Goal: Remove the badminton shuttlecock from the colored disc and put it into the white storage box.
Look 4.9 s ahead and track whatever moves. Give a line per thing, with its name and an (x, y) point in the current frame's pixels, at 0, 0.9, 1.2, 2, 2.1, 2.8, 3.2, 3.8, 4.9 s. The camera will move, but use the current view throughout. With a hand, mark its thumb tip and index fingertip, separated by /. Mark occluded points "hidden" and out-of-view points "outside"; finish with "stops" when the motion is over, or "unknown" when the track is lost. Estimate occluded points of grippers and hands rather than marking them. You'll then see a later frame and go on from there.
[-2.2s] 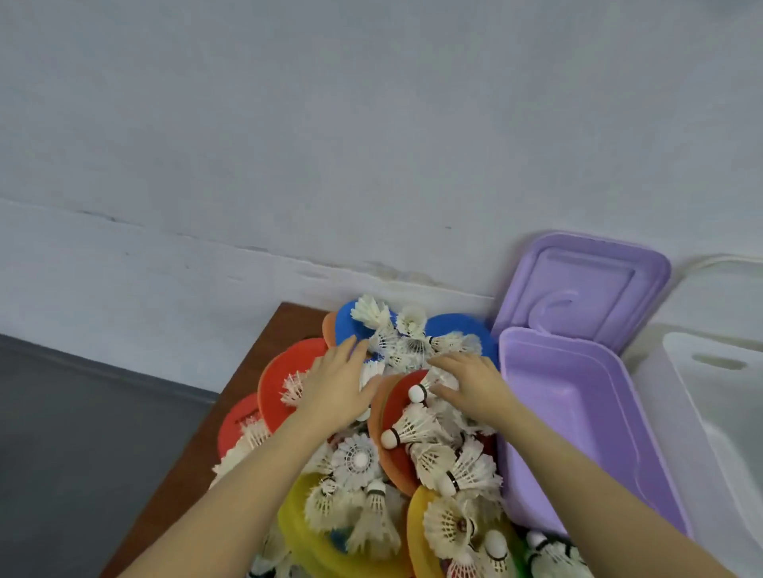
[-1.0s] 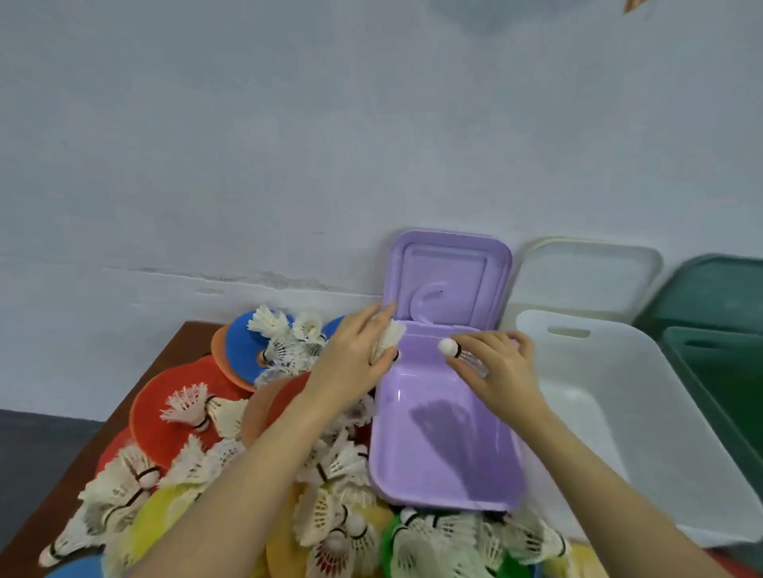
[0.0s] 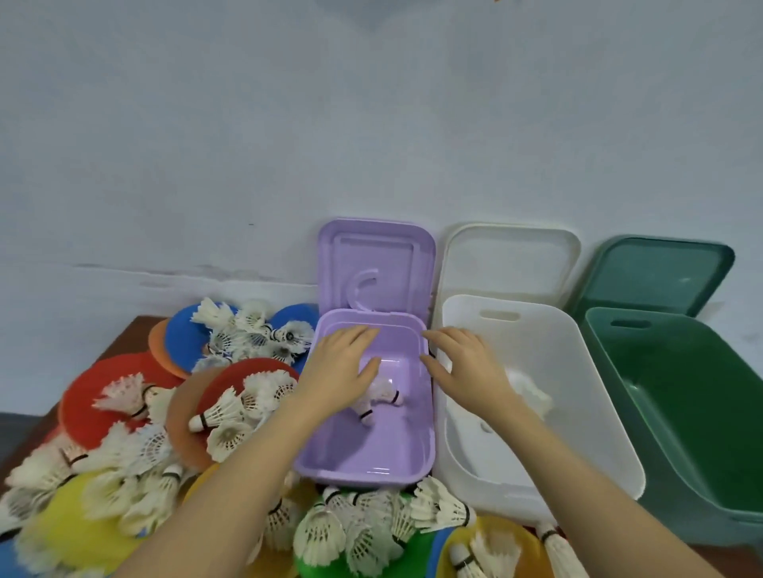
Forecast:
white shuttlecock: (362, 408) (357, 402) (339, 373) (523, 425) (523, 425) hidden hidden hidden hidden
white shuttlecock: (384, 392) (360, 363) (353, 354) (569, 441) (569, 441) hidden hidden hidden hidden
white shuttlecock: (320, 534) (320, 534) (320, 534) (320, 534) (320, 534) (320, 534) (334, 536) (342, 484) hidden
white shuttlecock: (367, 548) (367, 548) (367, 548) (367, 548) (367, 548) (367, 548) (365, 550) (395, 522) hidden
left hand: (379, 356)/(375, 330) (350, 380)/(356, 364) (340, 354)/(342, 337) (499, 367)/(496, 352) (490, 381)/(484, 367) (311, 510)/(315, 484) (321, 539)/(326, 507) (327, 468)/(332, 451) (516, 543)/(497, 502)
right hand: (422, 355)/(424, 337) (372, 386)/(373, 365) (372, 360)/(372, 345) (549, 377)/(556, 362) (542, 382)/(546, 365) (358, 513)/(358, 484) (358, 551)/(353, 533) (387, 488)/(386, 476) (592, 548)/(574, 527)

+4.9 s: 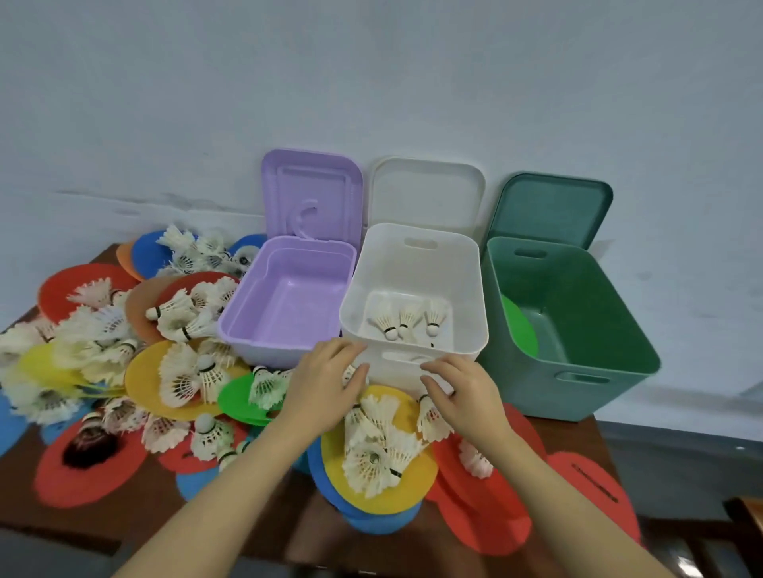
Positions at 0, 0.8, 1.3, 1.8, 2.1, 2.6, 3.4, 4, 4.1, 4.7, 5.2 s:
white shuttlecock: (367, 467) (367, 467) (388, 482) (390, 459) (379, 395) hidden hidden hidden hidden hidden hidden
white shuttlecock: (381, 412) (381, 412) (381, 412) (403, 413) (410, 388) hidden hidden hidden hidden hidden hidden
white shuttlecock: (359, 425) (359, 425) (359, 425) (359, 425) (359, 425) (359, 425) (374, 433) (366, 378) (369, 357) hidden hidden
white shuttlecock: (403, 453) (403, 453) (403, 453) (403, 453) (403, 453) (403, 453) (403, 434) (409, 394) (408, 365) hidden hidden
left hand: (364, 363)/(364, 347) (376, 428)/(366, 406) (404, 443)/(380, 406) (398, 468)/(385, 414) (396, 405)/(373, 348) (407, 297)/(382, 248) (385, 426)/(369, 396) (383, 391)/(366, 348) (384, 365)/(370, 324) (421, 292)/(409, 269) (459, 417)/(454, 394)
right hand: (424, 373)/(421, 367) (414, 432)/(405, 426) (428, 431)/(418, 425) (428, 428)/(420, 420) (431, 368)/(423, 358) (439, 286)/(435, 272) (412, 441)/(406, 424) (425, 383)/(419, 372) (428, 355)/(422, 344) (463, 301)/(462, 290) (489, 422)/(485, 404)

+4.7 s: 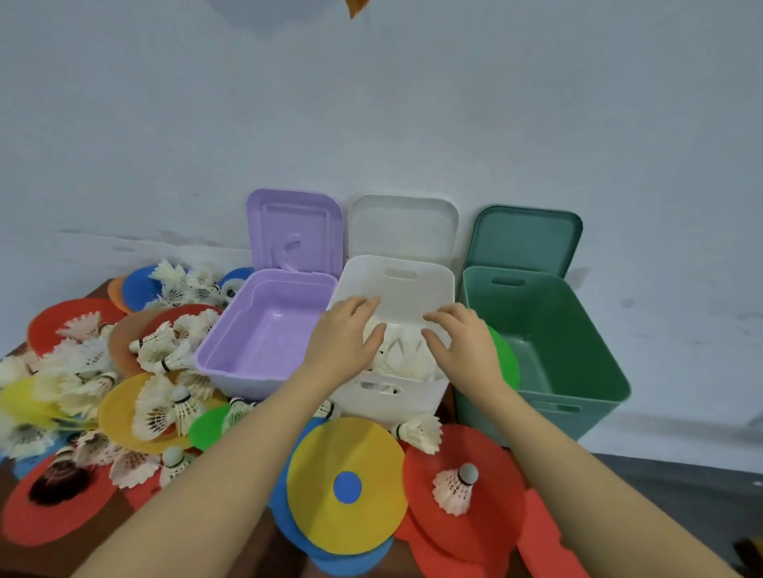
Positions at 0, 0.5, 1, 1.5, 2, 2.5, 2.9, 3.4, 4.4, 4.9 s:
white shuttlecock: (420, 434) (420, 434) (429, 437) (427, 457) (419, 444) (372, 319) hidden hidden hidden hidden
white shuttlecock: (455, 489) (455, 489) (449, 471) (451, 477) (449, 466) (418, 353) hidden hidden hidden hidden
white shuttlecock: (201, 519) (201, 519) (201, 519) (201, 519) (201, 519) (201, 519) (201, 519) (201, 519) (191, 520) (181, 530)
white shuttlecock: (236, 493) (236, 493) (236, 493) (236, 493) (236, 493) (236, 493) (236, 493) (236, 493) (216, 488) (222, 516)
left hand: (382, 322)/(375, 300) (423, 449)/(421, 425) (429, 466)/(422, 423) (432, 475)/(428, 437) (427, 465)/(420, 429) (382, 338)/(367, 305) (340, 343)/(328, 311) (203, 433)/(207, 415) (182, 528)/(197, 510) (180, 535)/(190, 509)
right hand: (426, 330)/(426, 319) (456, 454)/(455, 436) (451, 454)/(452, 413) (455, 465)/(448, 444) (453, 450)/(450, 433) (427, 333)/(423, 319) (384, 342)/(382, 326) (241, 435)/(245, 419) (201, 498)/(226, 485) (211, 519)/(223, 496)

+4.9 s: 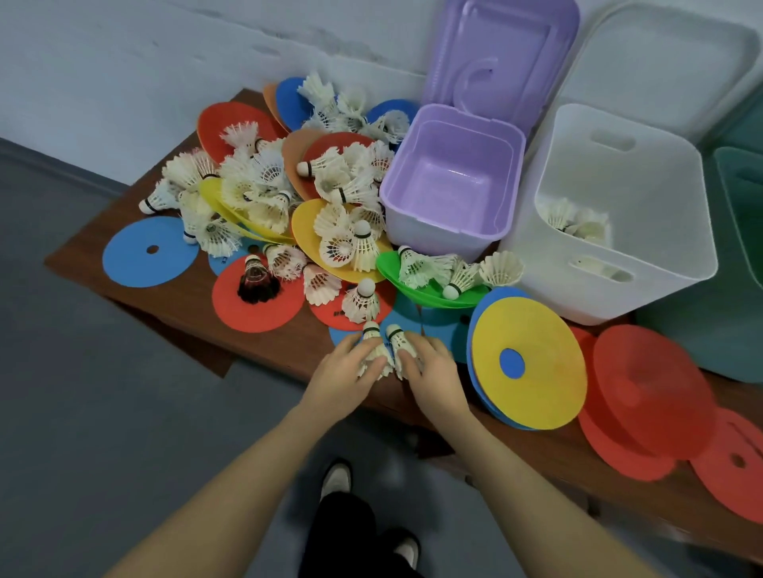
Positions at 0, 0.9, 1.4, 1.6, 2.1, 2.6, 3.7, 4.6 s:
white shuttlecock: (376, 352) (598, 149) hidden hidden hidden hidden hidden hidden
white shuttlecock: (402, 349) (640, 176) hidden hidden hidden hidden hidden hidden
white shuttlecock: hidden hidden hidden hidden hidden (327, 176) (529, 74) hidden
white shuttlecock: (355, 191) (355, 191) (355, 191) (355, 191) (355, 191) (346, 183) (591, 77) hidden
left hand: (381, 355)/(381, 336) (615, 184)/(603, 150) (552, 196)/(555, 157) (486, 205)/(481, 171) (327, 168)/(329, 146) (337, 166)/(349, 160) (518, 47)/(523, 45) (447, 100)/(442, 101)
right hand: (402, 350)/(405, 332) (643, 188)/(651, 168) (606, 216)/(606, 193) (532, 212)/(528, 189) (370, 174)/(370, 153) (363, 185)/(357, 180) (616, 91)/(612, 78) (499, 108)/(492, 111)

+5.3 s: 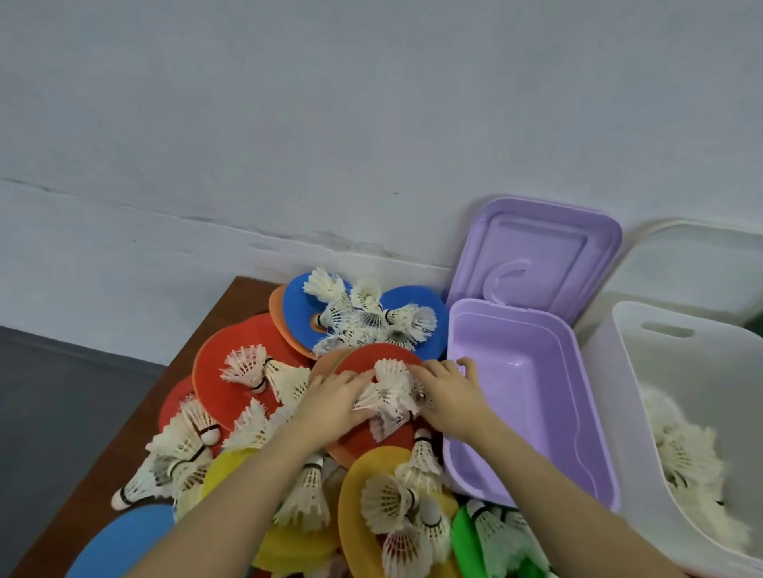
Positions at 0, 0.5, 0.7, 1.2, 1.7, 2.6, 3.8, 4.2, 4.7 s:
white shuttlecock: (367, 397) (348, 376) (343, 372) (322, 358) (383, 327) hidden hidden hidden hidden
white shuttlecock: (412, 391) (389, 379) (375, 380) (361, 378) (441, 354) (710, 393) hidden hidden hidden
white shuttlecock: (298, 439) (298, 439) (298, 439) (298, 439) (298, 439) (298, 439) (298, 439) (295, 437) (298, 404)
white shuttlecock: hidden hidden hidden hidden (395, 382) (395, 382) (391, 382) (371, 381) (392, 383)
left hand: (376, 405)/(377, 361) (352, 381)/(352, 345) (347, 378)/(347, 344) (325, 362)/(315, 332) (394, 330)/(381, 290) (711, 361)/(702, 317) (312, 389)/(306, 369) (314, 461)/(302, 400) (311, 411)/(300, 373)
right hand: (421, 395)/(409, 358) (378, 387)/(382, 355) (370, 407)/(367, 365) (349, 389)/(357, 340) (427, 368)/(428, 330) (740, 392)/(744, 347) (403, 382)/(381, 379) (378, 388)/(369, 381) (408, 388)/(398, 377)

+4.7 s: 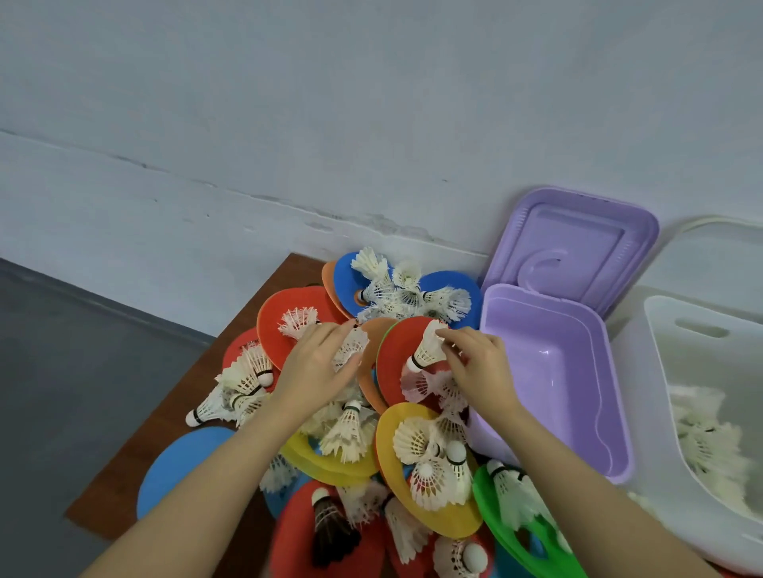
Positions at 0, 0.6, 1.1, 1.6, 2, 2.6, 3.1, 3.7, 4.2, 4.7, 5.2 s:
white shuttlecock: (351, 347) (678, 339) (716, 413) hidden hidden hidden hidden hidden hidden hidden hidden
white shuttlecock: (429, 346) (681, 358) hidden hidden hidden hidden hidden hidden hidden hidden hidden
white shuttlecock: (346, 431) (346, 431) (346, 431) (346, 431) (346, 431) (351, 437) (393, 391) (723, 391) hidden hidden hidden
white shuttlecock: (415, 440) (415, 440) (415, 440) (415, 440) (415, 440) (410, 458) (448, 418) outside hidden hidden hidden
left hand: (362, 352)/(353, 323) (703, 350)/(677, 313) (714, 387)/(690, 342) (468, 423)/(453, 390) (349, 458)/(343, 408) (347, 429)/(348, 426) (385, 373)/(386, 366) (753, 374)/(733, 373) (716, 425)/(688, 406) (499, 463)/(485, 438) (403, 570)/(392, 541)
right hand: (446, 346)/(437, 336) (741, 363)/(730, 348) (754, 405)/(742, 386) (521, 434)/(507, 412) (406, 454)/(412, 409) (417, 436)/(412, 438) (463, 397)/(456, 390) outside outside/(756, 425) (578, 493)/(554, 465) (472, 573)/(476, 564)

